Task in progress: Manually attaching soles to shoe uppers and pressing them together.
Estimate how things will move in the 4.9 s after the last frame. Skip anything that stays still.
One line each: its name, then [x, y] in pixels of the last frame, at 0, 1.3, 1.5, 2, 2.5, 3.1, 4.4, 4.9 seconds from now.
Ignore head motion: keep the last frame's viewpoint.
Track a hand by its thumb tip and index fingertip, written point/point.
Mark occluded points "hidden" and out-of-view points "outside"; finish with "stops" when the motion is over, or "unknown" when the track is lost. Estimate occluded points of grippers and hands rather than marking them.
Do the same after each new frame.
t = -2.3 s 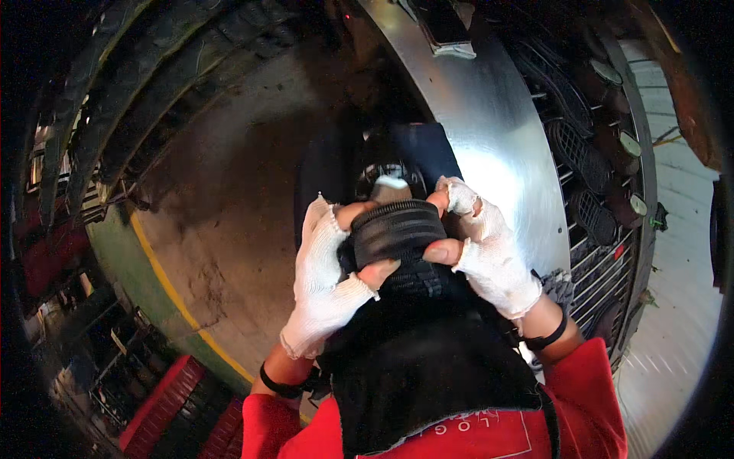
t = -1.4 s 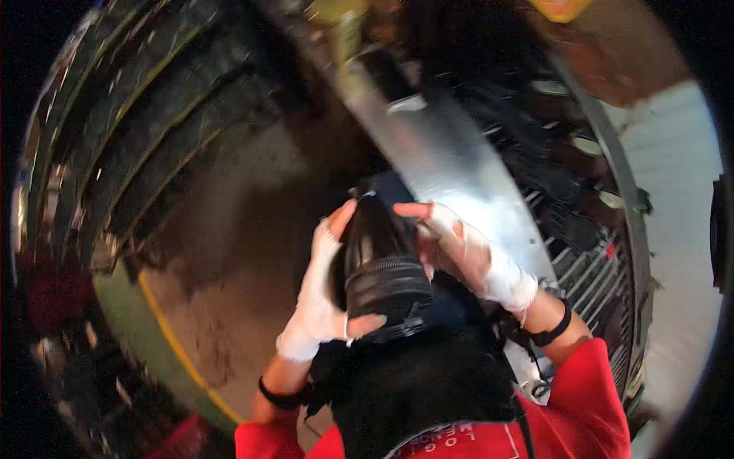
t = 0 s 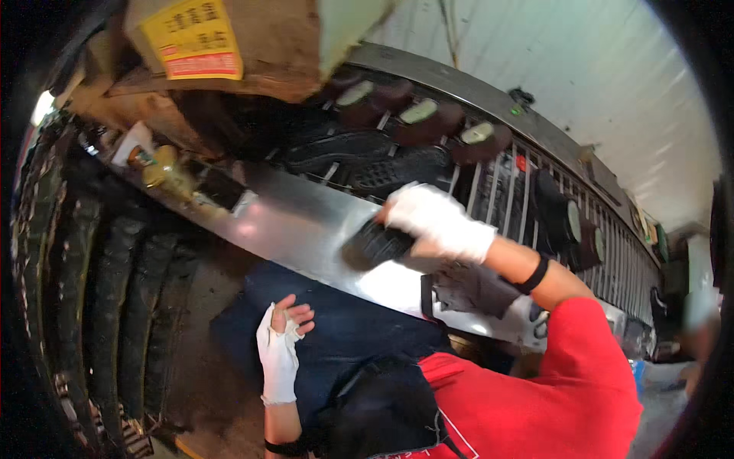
brown leather boot upper: [479, 143] [328, 280] [276, 355] [320, 277] [286, 329] [273, 345] [288, 369] [248, 338]
black rubber sole: [378, 243] [299, 364] [290, 356] [272, 342] [222, 319] [229, 311] [261, 297] [220, 315]
left hand: [273, 311]/[289, 299] [248, 293]/[228, 263] [211, 350]/[211, 297] [212, 320]/[229, 289] [178, 308]/[198, 269] [177, 325]/[207, 273] [282, 375]/[246, 301] [231, 331]/[181, 319]
right hand: [406, 246]/[388, 222] [387, 309]/[354, 258] [308, 326]/[302, 328] [333, 259]/[328, 263] [292, 290]/[286, 314] [284, 302]/[286, 317] [262, 344]/[210, 271] [318, 376]/[288, 302]

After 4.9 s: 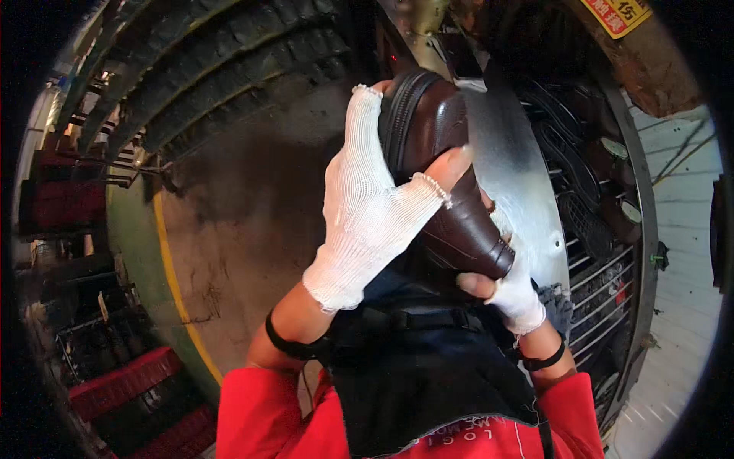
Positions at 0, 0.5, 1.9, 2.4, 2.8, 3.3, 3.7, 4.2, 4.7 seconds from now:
brown leather boot upper: [450, 184] [469, 203] [410, 140] [406, 127] [511, 230] [493, 247] [618, 327] [606, 344] [606, 344]
black rubber sole: [398, 132] [423, 171] [420, 194] [416, 179] [476, 324] [448, 253] [605, 315] [607, 322] hidden
brown leather boot upper: [620, 218] [620, 218] [620, 218] [620, 218] [620, 218] [620, 218] [620, 218] [620, 218] [635, 252]
black rubber sole: [585, 224] [585, 224] [585, 224] [585, 224] [585, 224] [585, 224] [585, 224] [604, 248] [435, 174]
left hand: [467, 162]/[404, 89] [472, 256]/[420, 157] [417, 207]/[399, 160] [411, 203]/[387, 135] [453, 305]/[533, 270] [469, 188]/[468, 118] [338, 171]/[351, 166] [405, 169]/[409, 168] [424, 188]/[422, 157]
right hand: [464, 284]/[471, 193] [485, 297]/[490, 214] [432, 205]/[438, 177] [428, 184]/[411, 133] [544, 187]/[491, 204] [501, 246]/[487, 234] [625, 329]/[627, 321] [572, 259]/[588, 228] [623, 244]/[632, 246]

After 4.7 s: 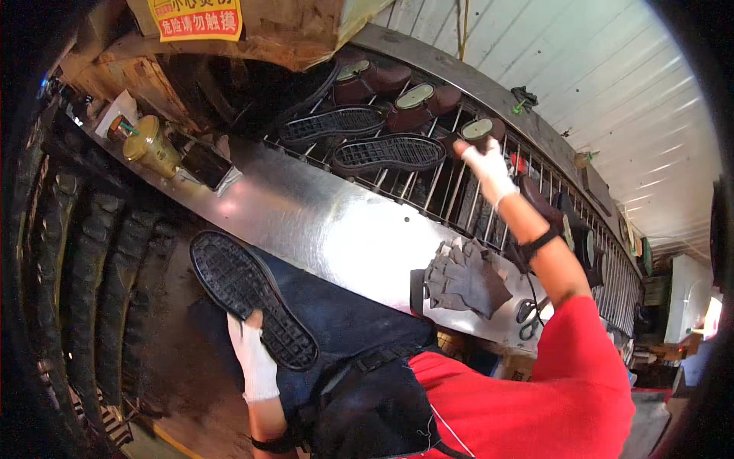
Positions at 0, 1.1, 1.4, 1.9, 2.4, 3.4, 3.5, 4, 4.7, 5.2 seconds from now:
brown leather boot upper: [479, 135] [270, 343] [288, 322] [329, 266] [282, 328] [239, 382] [236, 388] [273, 390] [277, 369] [297, 328]
black rubber sole: [253, 298] hidden hidden [270, 337] [196, 306] [188, 335] [185, 342] [225, 334] [222, 325] [251, 325]
left hand: [260, 311]/[242, 286] [182, 356]/[191, 283] [180, 318]/[200, 267] [189, 319]/[230, 272] [146, 321]/[167, 265] [212, 425]/[153, 339] [206, 432]/[148, 348] [229, 421]/[209, 330] [249, 361]/[185, 311] [286, 353]/[195, 332]
right hand: [460, 146]/[475, 131] [319, 331]/[293, 307] [292, 325]/[290, 317] [334, 250]/[318, 260] [273, 302]/[266, 314] [243, 366]/[274, 365] [241, 372]/[272, 374] [305, 348]/[272, 334] [270, 364]/[213, 301] [353, 330]/[323, 300]

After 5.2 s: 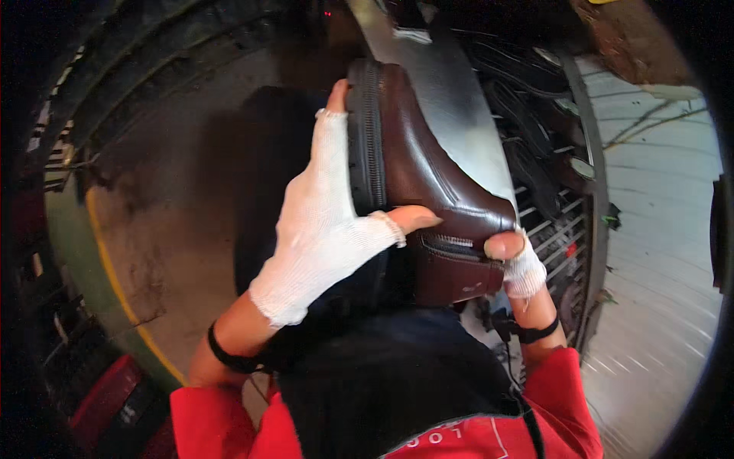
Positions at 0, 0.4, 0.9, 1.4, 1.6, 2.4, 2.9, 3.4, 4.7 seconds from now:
brown leather boot upper: [436, 195] [434, 158] [387, 145] [348, 136] [354, 119] [343, 101] [433, 159] [382, 191] [569, 300]
black rubber sole: [365, 149] [380, 117] [352, 175] [374, 255] [366, 207] [361, 189] [337, 118] [338, 186] [568, 272]
black rubber sole: [533, 184] [533, 184] [533, 184] [533, 184] [533, 184] [533, 184] [533, 184] [533, 184] [541, 205]
left hand: [420, 206]/[342, 88] [432, 218]/[359, 96] [327, 219]/[351, 182] [359, 279]/[367, 226] [358, 214]/[348, 155] [358, 211]/[324, 100] [418, 310]/[512, 273] [329, 119]/[332, 107] [354, 140]/[358, 139]
right hand: [491, 244]/[445, 197] [456, 269]/[436, 200] [385, 146]/[387, 109] [412, 263]/[408, 222] [393, 210]/[397, 171] [381, 173]/[357, 108] [514, 166]/[459, 167] [422, 204]/[383, 187] [521, 213]/[539, 182]

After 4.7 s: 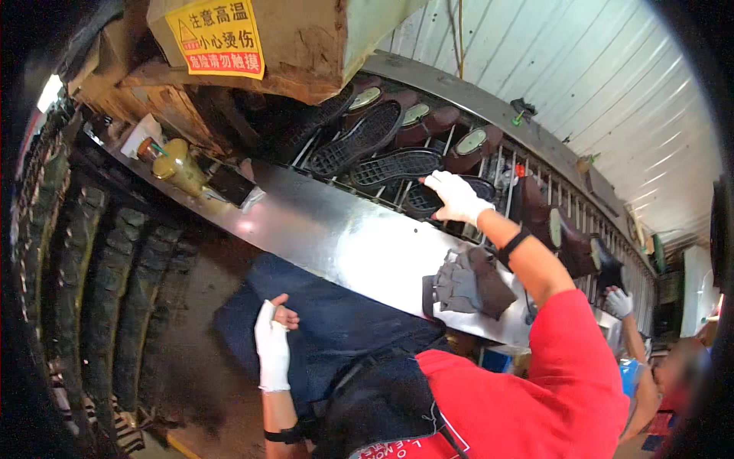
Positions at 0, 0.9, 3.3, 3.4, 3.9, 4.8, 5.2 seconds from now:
brown leather boot upper: [473, 147] [477, 153] [291, 335] [283, 341] [255, 374] [298, 358] [290, 352]
black rubber sole: [442, 199] [300, 312] [212, 315] [210, 320] [203, 341] [236, 308] [222, 341]
left hand: [278, 307]/[284, 299] [292, 319]/[292, 306] [181, 309]/[211, 265] [181, 316]/[215, 270] [228, 403]/[181, 328] [273, 363]/[247, 291] [286, 343]/[224, 290]
right hand: [439, 217]/[426, 183] [479, 130]/[478, 145] [293, 299]/[293, 324] [293, 307]/[297, 332] [264, 358]/[285, 368] [269, 333]/[243, 198] [290, 349]/[226, 276]

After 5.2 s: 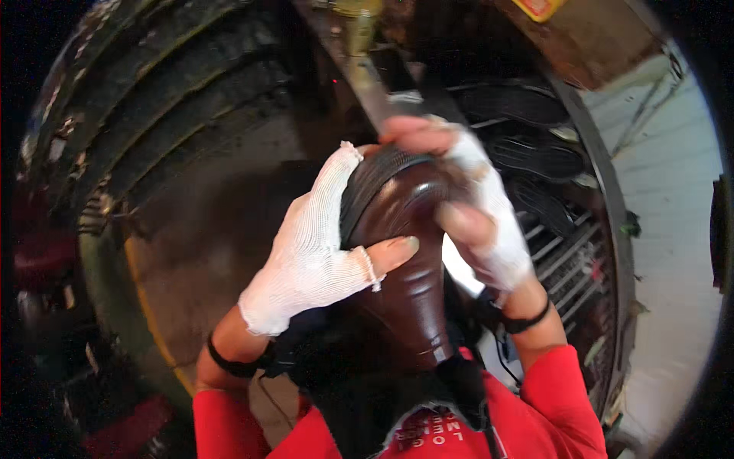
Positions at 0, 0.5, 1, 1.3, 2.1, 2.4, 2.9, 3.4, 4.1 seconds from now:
brown leather boot upper: [407, 258] [422, 243] [406, 218] [387, 205] [346, 180] [342, 173] [335, 167] [472, 185] [600, 320]
black rubber sole: [369, 184] [361, 215] [381, 179] [360, 235] [360, 232] [355, 209] [347, 217] [415, 167] [590, 307]
black rubber sole: [539, 204] [539, 204] [539, 204] [539, 204] [539, 204] [539, 204] [539, 204] [539, 204] [541, 230]
left hand: [414, 246]/[377, 140] [400, 263]/[332, 175] [379, 254]/[365, 183] [331, 291]/[365, 282] [350, 245]/[344, 201] [351, 218]/[334, 180] [346, 236]/[328, 176] [456, 303]/[513, 286] [322, 208]/[330, 203]
right hand: [441, 258]/[408, 128] [475, 276]/[448, 235] [429, 301]/[412, 207] [385, 208]/[383, 178] [373, 239]/[381, 209] [361, 203]/[364, 178] [350, 197]/[342, 154] [517, 228]/[499, 218] [545, 266]/[564, 233]

